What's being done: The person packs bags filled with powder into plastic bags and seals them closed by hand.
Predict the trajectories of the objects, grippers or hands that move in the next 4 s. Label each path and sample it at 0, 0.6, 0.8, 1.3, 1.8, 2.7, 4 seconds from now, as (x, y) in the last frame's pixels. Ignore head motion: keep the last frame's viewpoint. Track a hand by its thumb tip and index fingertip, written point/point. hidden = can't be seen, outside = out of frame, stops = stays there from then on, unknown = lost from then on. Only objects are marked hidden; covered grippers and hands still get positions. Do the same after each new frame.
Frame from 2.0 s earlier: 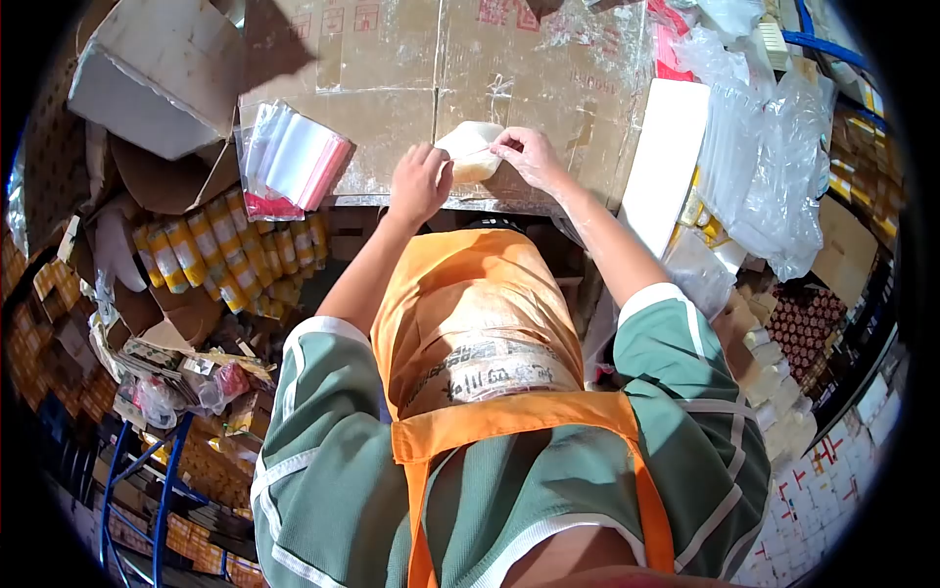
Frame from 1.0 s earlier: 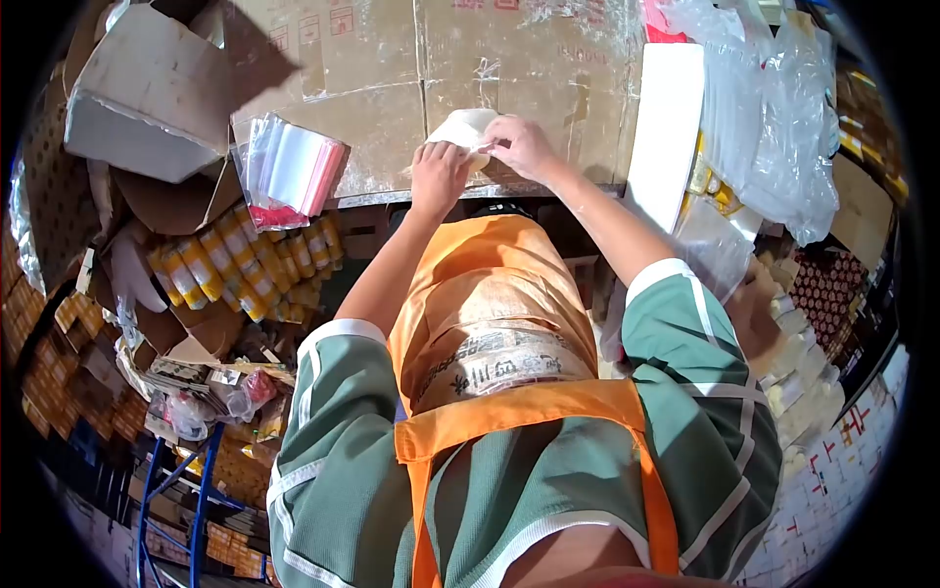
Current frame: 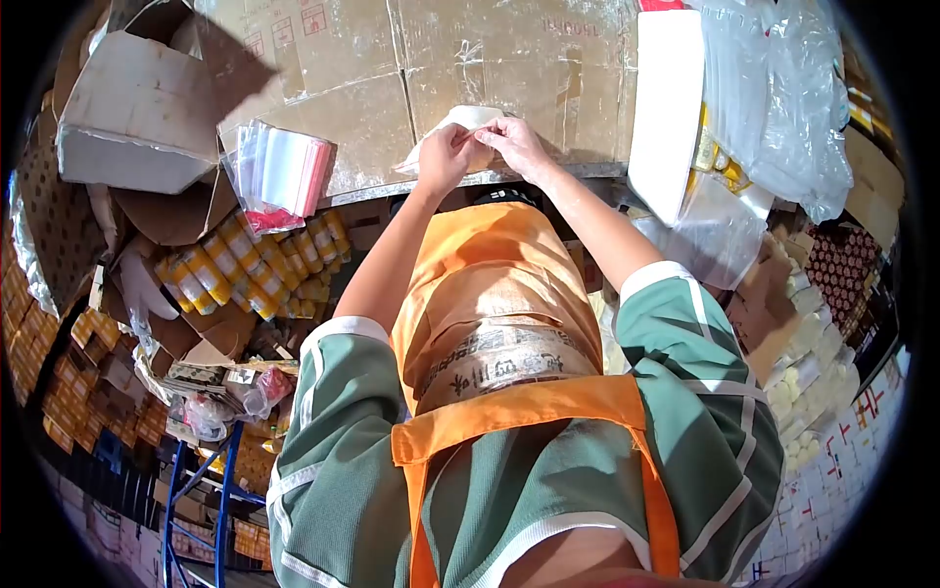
zip bag packed with white powder: (468, 134) (460, 140) (454, 141) (462, 132) (450, 85) (519, 152) (233, 321)
left hand: (473, 139)/(467, 136) (432, 160)/(430, 160) (414, 164)/(411, 163) (364, 177)/(362, 166) (444, 90)/(448, 83) (496, 254)/(491, 195) (259, 369)/(246, 320)
right hand: (477, 133)/(476, 137) (482, 137)/(480, 140) (482, 135)/(482, 137) (513, 112)/(507, 110) (459, 90)/(462, 65) (619, 103)/(535, 55) (206, 297)/(214, 279)

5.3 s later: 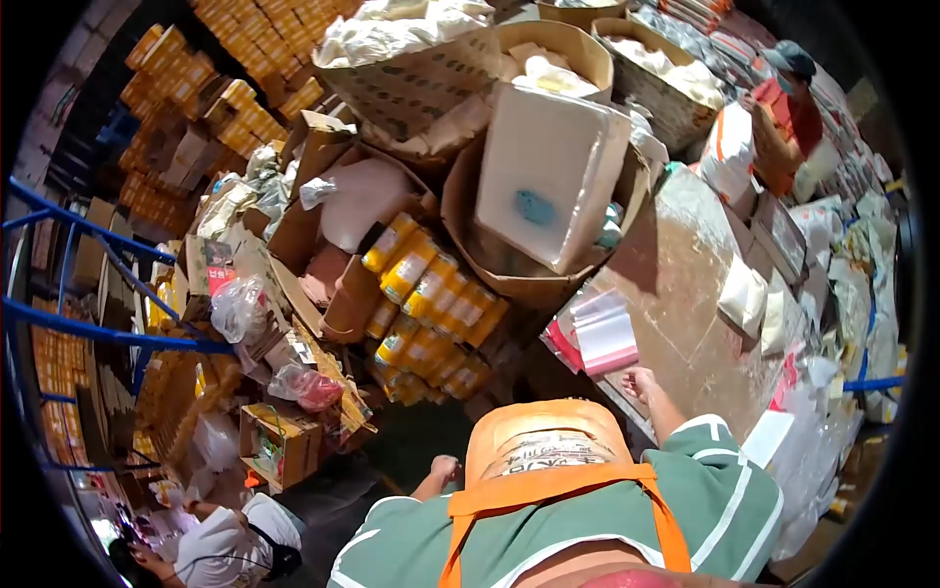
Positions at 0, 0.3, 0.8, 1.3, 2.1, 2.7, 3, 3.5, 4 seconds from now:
clear zip bag with red strip: hidden hidden (602, 326) (632, 335) (682, 316) (700, 345) (718, 378) (728, 472) (739, 466)
left hand: (456, 460)/(459, 464) (519, 381)/(517, 376) (604, 338)/(609, 324) (619, 303)/(616, 304) (678, 315)/(675, 313) (713, 361)/(709, 362) (727, 399)/(717, 398) (745, 456)/(738, 459) (735, 467)/(731, 465)
right hand: (628, 368)/(624, 371) (607, 389)/(605, 393) (675, 476)/(674, 472) (696, 432)/(692, 430) (695, 317)/(689, 311) (708, 362)/(704, 367) (716, 398)/(721, 405) (738, 466)/(740, 459) (727, 471)/(725, 468)

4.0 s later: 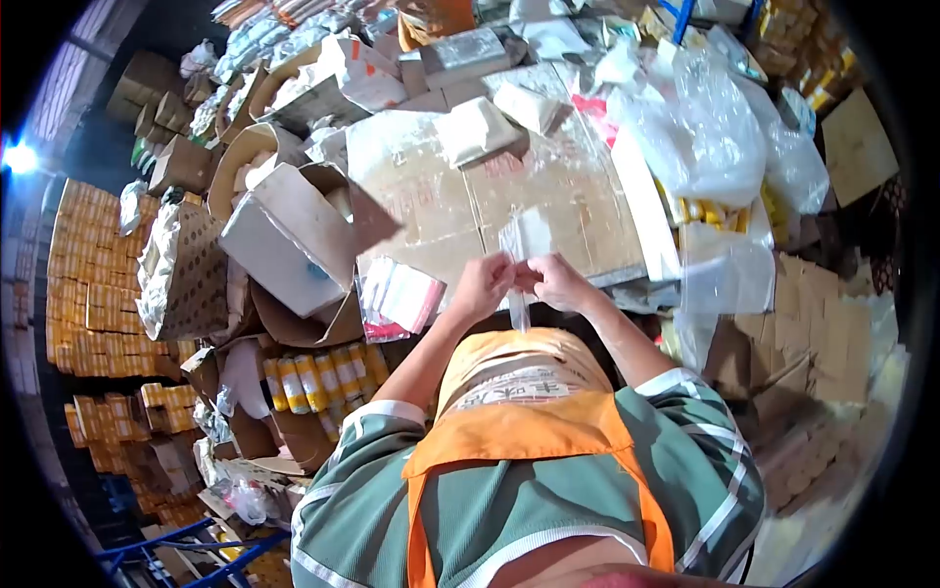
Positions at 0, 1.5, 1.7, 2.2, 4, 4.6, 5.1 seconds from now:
clear zip bag with red strip: (523, 262) (365, 275) (390, 279) (377, 266) (404, 254) (413, 267) (415, 229)
pouch of white powder: (489, 125) (489, 125) (489, 125) (489, 125) (479, 193) (462, 221) (441, 264)
left hand: (512, 271)/(508, 274) (364, 259)/(363, 240) (373, 274)/(372, 275) (359, 277)/(360, 290) (381, 276)/(383, 281) (393, 280)/(395, 301) (400, 254)/(405, 270)
right hand: (515, 281)/(514, 280) (386, 275)/(377, 266) (429, 279)/(430, 265) (459, 240)/(463, 230) (448, 187)/(445, 192) (432, 234)/(430, 233) (431, 231)/(406, 249)

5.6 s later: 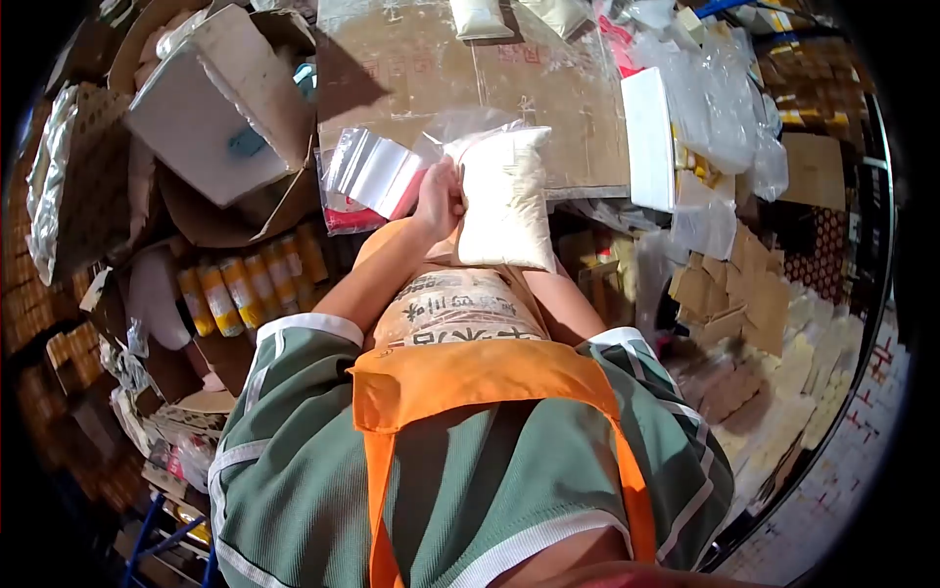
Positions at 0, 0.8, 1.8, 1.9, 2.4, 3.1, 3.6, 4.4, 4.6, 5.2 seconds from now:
clear zip bag with red strip: (470, 138) (509, 160) (549, 136) (545, 131) (500, 165) (508, 178) (520, 163) (516, 159) (526, 157) (529, 155)
pouch of white powder: (505, 197) (507, 225) (572, 218) (563, 212) (504, 198) (519, 165) (533, 153) (528, 150) (538, 148) (542, 146)
left hand: (457, 158)/(479, 163) (491, 189)/(519, 195) (537, 179)/(561, 179) (533, 173)/(557, 174) (493, 186)/(505, 191) (485, 165)/(488, 178) (496, 167)/(492, 182) (522, 159)/(503, 170) (506, 161)/(499, 166) (508, 166)/(500, 168)
right hand: (515, 163)/(479, 164) (528, 146)/(520, 138) (565, 170)/(576, 167) (554, 168)/(563, 161) (516, 163)/(527, 157) (520, 175)/(520, 182) (545, 166)/(542, 173) (530, 156)/(538, 157) (552, 152)/(556, 153) (558, 156)/(557, 154)

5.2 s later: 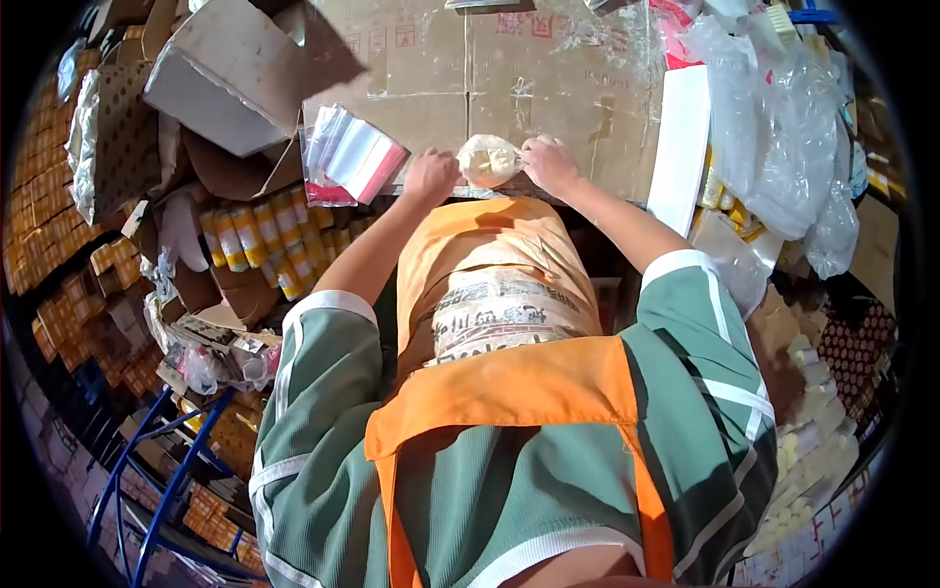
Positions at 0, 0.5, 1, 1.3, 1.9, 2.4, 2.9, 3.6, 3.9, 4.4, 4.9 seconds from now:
pouch of white powder: (489, 160) (496, 167) (498, 168) (505, 159) (503, 172) (504, 171) (501, 165) (488, 160) (487, 152) (487, 150) (495, 159)
left hand: (458, 172)/(451, 173) (478, 188)/(479, 182) (488, 164)/(483, 155) (513, 156)/(502, 142) (528, 175)/(506, 165) (524, 153)/(516, 154) (517, 158)/(511, 157) (434, 166)/(433, 164) (448, 157)/(442, 153) (453, 142)/(451, 139) (515, 159)/(502, 150)
right hand: (529, 166)/(529, 162) (522, 183)/(521, 176) (513, 164)/(513, 162) (523, 154)/(522, 145) (527, 161)/(518, 165) (531, 157)/(529, 160) (530, 154)/(528, 156) (521, 151)/(521, 153) (509, 139)/(508, 138) (512, 145)/(509, 136) (515, 143)/(512, 149)

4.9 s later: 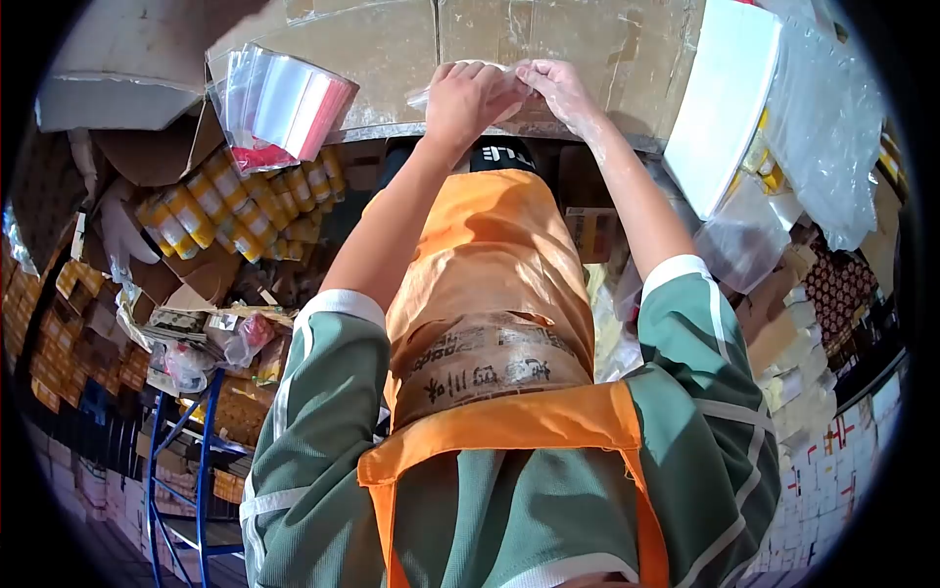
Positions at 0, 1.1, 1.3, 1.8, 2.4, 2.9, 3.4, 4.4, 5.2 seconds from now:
clear zip bag with red strip: (483, 93) (485, 88) (484, 86) (482, 84) (484, 84) (484, 88) (476, 85) (470, 77) (512, 72)
pouch of white powder: (486, 94) (488, 91) (487, 91) (486, 87) (488, 87) (486, 91) (477, 87) (471, 80) (510, 82)
left hand: (517, 95)/(498, 82) (507, 64)/(499, 61) (507, 65)/(498, 60) (513, 61)/(502, 51) (518, 60)/(508, 52) (511, 66)/(502, 64) (459, 77)/(450, 78) (470, 117)/(462, 50) (457, 158)/(468, 123)
right hand: (516, 70)/(509, 77) (521, 60)/(517, 64) (516, 61)/(512, 61) (521, 54)/(522, 57) (524, 56)/(523, 57) (520, 59)/(517, 62) (518, 70)/(520, 73) (478, 94)/(477, 51) (565, 14)/(465, 14)

